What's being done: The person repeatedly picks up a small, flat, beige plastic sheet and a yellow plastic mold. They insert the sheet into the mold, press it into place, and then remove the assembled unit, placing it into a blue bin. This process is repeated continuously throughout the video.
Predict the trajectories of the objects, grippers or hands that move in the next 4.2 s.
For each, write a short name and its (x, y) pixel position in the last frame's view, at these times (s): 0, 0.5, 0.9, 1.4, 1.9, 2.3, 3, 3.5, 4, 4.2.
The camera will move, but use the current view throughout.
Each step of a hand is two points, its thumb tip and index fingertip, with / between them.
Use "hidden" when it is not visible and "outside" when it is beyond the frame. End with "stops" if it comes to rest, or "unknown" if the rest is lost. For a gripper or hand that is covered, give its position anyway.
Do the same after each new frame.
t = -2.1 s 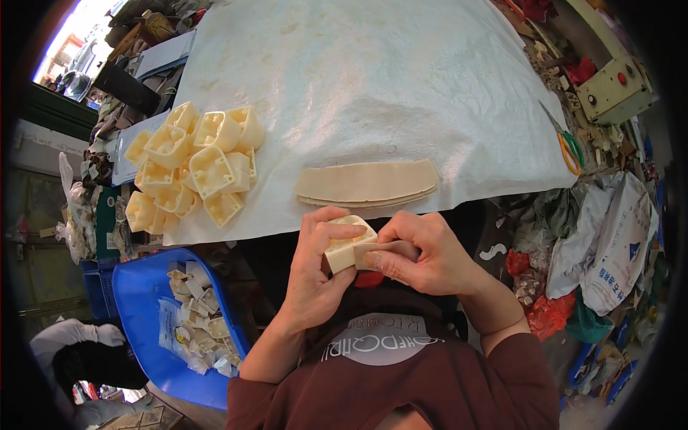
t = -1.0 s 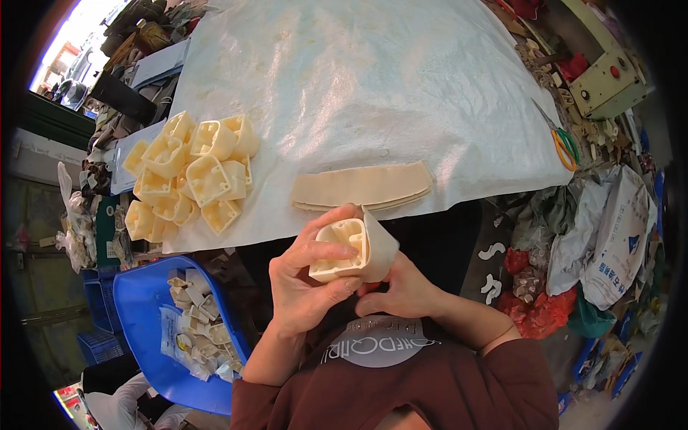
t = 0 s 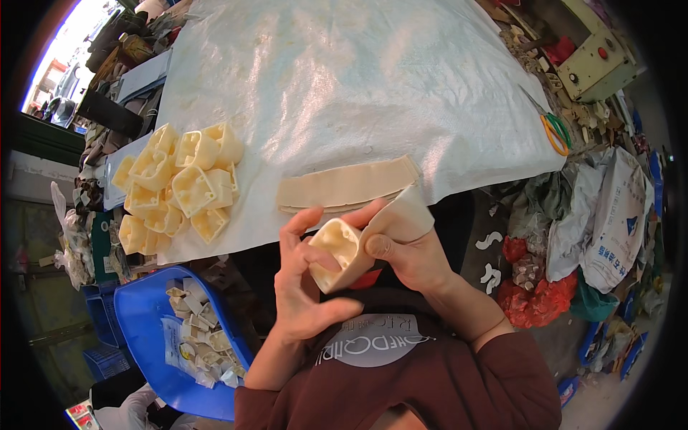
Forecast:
yellow plastic mold: (337, 255) (343, 265) (337, 248) (348, 266) (346, 251) (354, 256) (365, 251) (343, 230) (348, 225) (341, 231)
beige sheet strip: (389, 226) (391, 224) (388, 224) (378, 245) (364, 233) (367, 242) (376, 282) (355, 253) (374, 225) (365, 229)
left hand: (361, 287)/(337, 270) (354, 303)/(331, 283) (371, 272)/(326, 235) (366, 307)/(348, 262) (374, 271)/(332, 216) (379, 273)/(353, 236) (355, 289)/(339, 195) (354, 255)/(320, 195) (313, 241)/(320, 180) (326, 227)/(335, 184)
right hand: (365, 243)/(352, 221) (374, 241)/(361, 228) (376, 243)/(372, 229) (376, 243)/(382, 236) (377, 257)/(383, 245) (375, 274)/(366, 212) (387, 280)/(340, 206) (360, 237)/(338, 195) (345, 273)/(347, 190) (336, 274)/(343, 195)

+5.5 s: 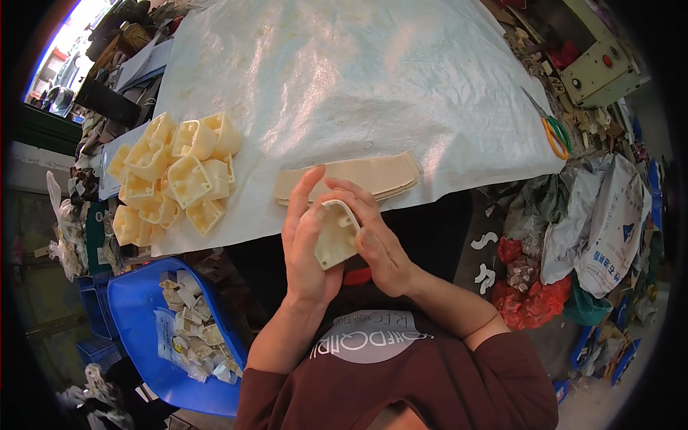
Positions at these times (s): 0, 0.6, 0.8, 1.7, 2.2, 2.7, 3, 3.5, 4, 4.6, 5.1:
yellow plastic mold: (337, 233) (341, 218) (329, 204) (349, 219) (360, 255) (359, 235) (333, 231) (164, 320) (162, 323) hidden hidden
beige sheet strip: (346, 209) (322, 227) (317, 201) (348, 201) (372, 265) (369, 238) (332, 212) (162, 322) (160, 325) hidden hidden
beige sheet strip: (348, 175) (348, 175) (348, 175) (348, 175) (348, 175) (348, 175) (348, 175) (348, 175) (344, 175) (339, 170) (547, 127)
left hand: (316, 212)/(320, 172) (283, 202)/(319, 165) (317, 217)/(313, 168) (335, 222)/(334, 187) (361, 259)/(358, 203) (338, 217)/(349, 200) (316, 224)/(322, 201) (166, 316)/(156, 312) (166, 320)/(150, 313) (326, 217)/(333, 196) (314, 214)/(321, 188)
right hand: (360, 235)/(334, 197) (344, 252)/(340, 197) (340, 248)/(331, 199) (367, 231)/(359, 182) (360, 220)/(342, 225) (372, 227)/(345, 204) (347, 247)/(333, 201) (342, 208)/(345, 194) (331, 193)/(335, 189) (334, 181)/(334, 173) (550, 134)/(560, 124)

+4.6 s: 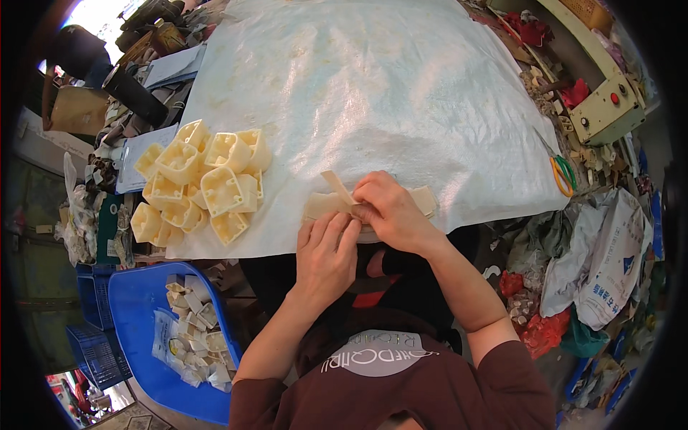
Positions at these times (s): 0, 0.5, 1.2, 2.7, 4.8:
yellow plastic mold: (221, 190) (221, 190) (215, 182) (349, 263) (355, 286)
beige sheet strip: (364, 198) (553, 170) (496, 201) (382, 273) (404, 255)
left hand: (348, 241)/(358, 222) (337, 237)/(349, 214) (228, 196)/(223, 164) (352, 282)/(354, 256) (365, 327)/(355, 308)
right hand: (359, 208)/(360, 200) (556, 177)/(566, 167) (513, 196)/(514, 191) (377, 278)/(392, 270) (397, 264)/(383, 247)

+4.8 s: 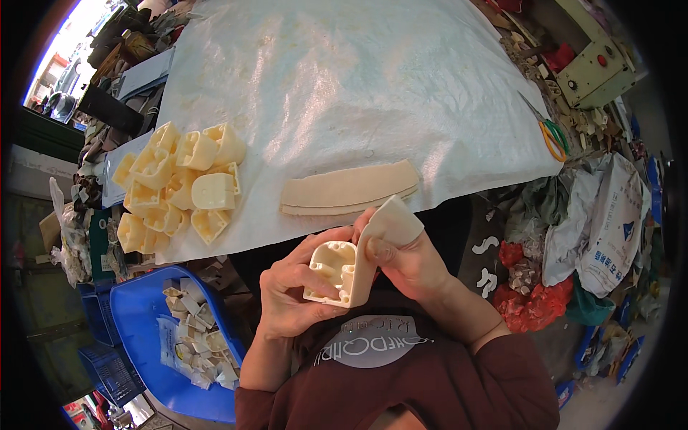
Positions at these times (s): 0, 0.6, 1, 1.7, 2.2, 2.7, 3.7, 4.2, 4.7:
yellow plastic mold: (334, 273) (342, 251) (345, 254) (344, 269) (347, 249) (354, 258) (359, 236) (344, 236) (342, 243)
beige sheet strip: (383, 234) (397, 213) (398, 213) (376, 247) (366, 231) (367, 245) (341, 254) (369, 231) (366, 238)
left hand: (350, 316)/(337, 296) (361, 281)/(340, 268) (362, 292)/(337, 249) (364, 311)/(349, 271) (377, 269)/(320, 214) (379, 273)/(356, 230) (374, 270)/(325, 198) (341, 259)/(325, 197) (334, 243)/(337, 200)
right hand: (377, 245)/(362, 228) (382, 234)/(370, 215) (386, 237)/(366, 222) (377, 248)/(379, 239) (376, 249)/(383, 241) (376, 269)/(362, 202) (364, 249)/(342, 200) (349, 266)/(341, 201) (337, 281)/(343, 207)

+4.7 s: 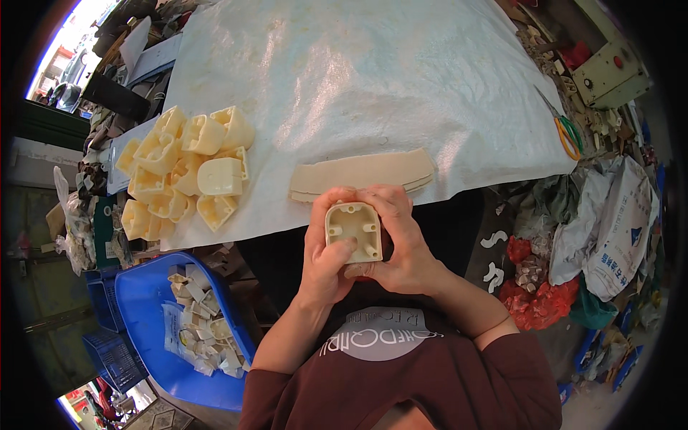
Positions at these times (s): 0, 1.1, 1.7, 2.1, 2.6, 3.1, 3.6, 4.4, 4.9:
yellow plastic mold: (354, 232) (355, 253) (349, 225) (357, 210) (352, 224) (372, 261) (366, 233) (297, 256) (174, 324)
beige sheet strip: (378, 228) (339, 265) (336, 219) (378, 210) (370, 211) (386, 262) (367, 213) (306, 263) (174, 327)
left hand: (345, 232)/(349, 188) (337, 215)/(336, 180) (293, 212)/(329, 178) (352, 236)/(346, 182) (328, 224)/(338, 189) (375, 266)/(375, 213) (360, 230)/(365, 200) (325, 261)/(269, 211) (181, 318)/(160, 317)
right hand: (346, 272)/(356, 195) (359, 228)/(337, 211) (356, 259)/(338, 209) (363, 247)/(369, 180) (369, 238)/(359, 186) (368, 222)/(353, 234) (388, 217)/(353, 203) (365, 232)/(359, 181) (347, 201)/(351, 187)

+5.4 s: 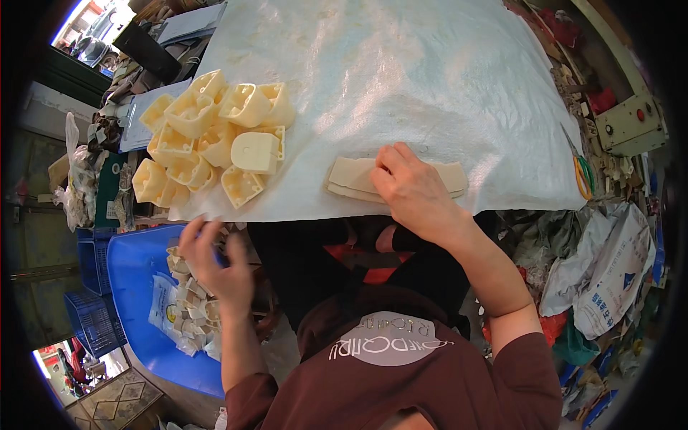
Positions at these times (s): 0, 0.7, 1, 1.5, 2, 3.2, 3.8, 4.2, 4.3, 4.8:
yellow plastic mold: (255, 152) (255, 152) (255, 152) (255, 152) (252, 152) (224, 193) (358, 241) stops
beige sheet strip: (396, 176) (398, 176) (399, 173) (550, 165) (524, 183) (340, 152) (390, 250) (391, 250) (391, 251) (392, 240)
left hand: (229, 239)/(214, 222) (354, 226)/(363, 202) (351, 218)/(369, 195) (355, 219)/(371, 190) (266, 175)/(261, 136) (267, 201)/(205, 156) (351, 263)/(369, 231) (351, 267)/(370, 234) (352, 266)/(371, 233) (373, 261)/(372, 230)
right hand: (388, 184)/(385, 181) (381, 187)/(381, 180) (383, 179)/(382, 173) (566, 144)/(553, 132) (546, 196)/(542, 157) (338, 151)/(329, 145) (390, 260)/(399, 251) (387, 261)/(398, 251) (387, 260)/(400, 251) (390, 251)/(410, 232)

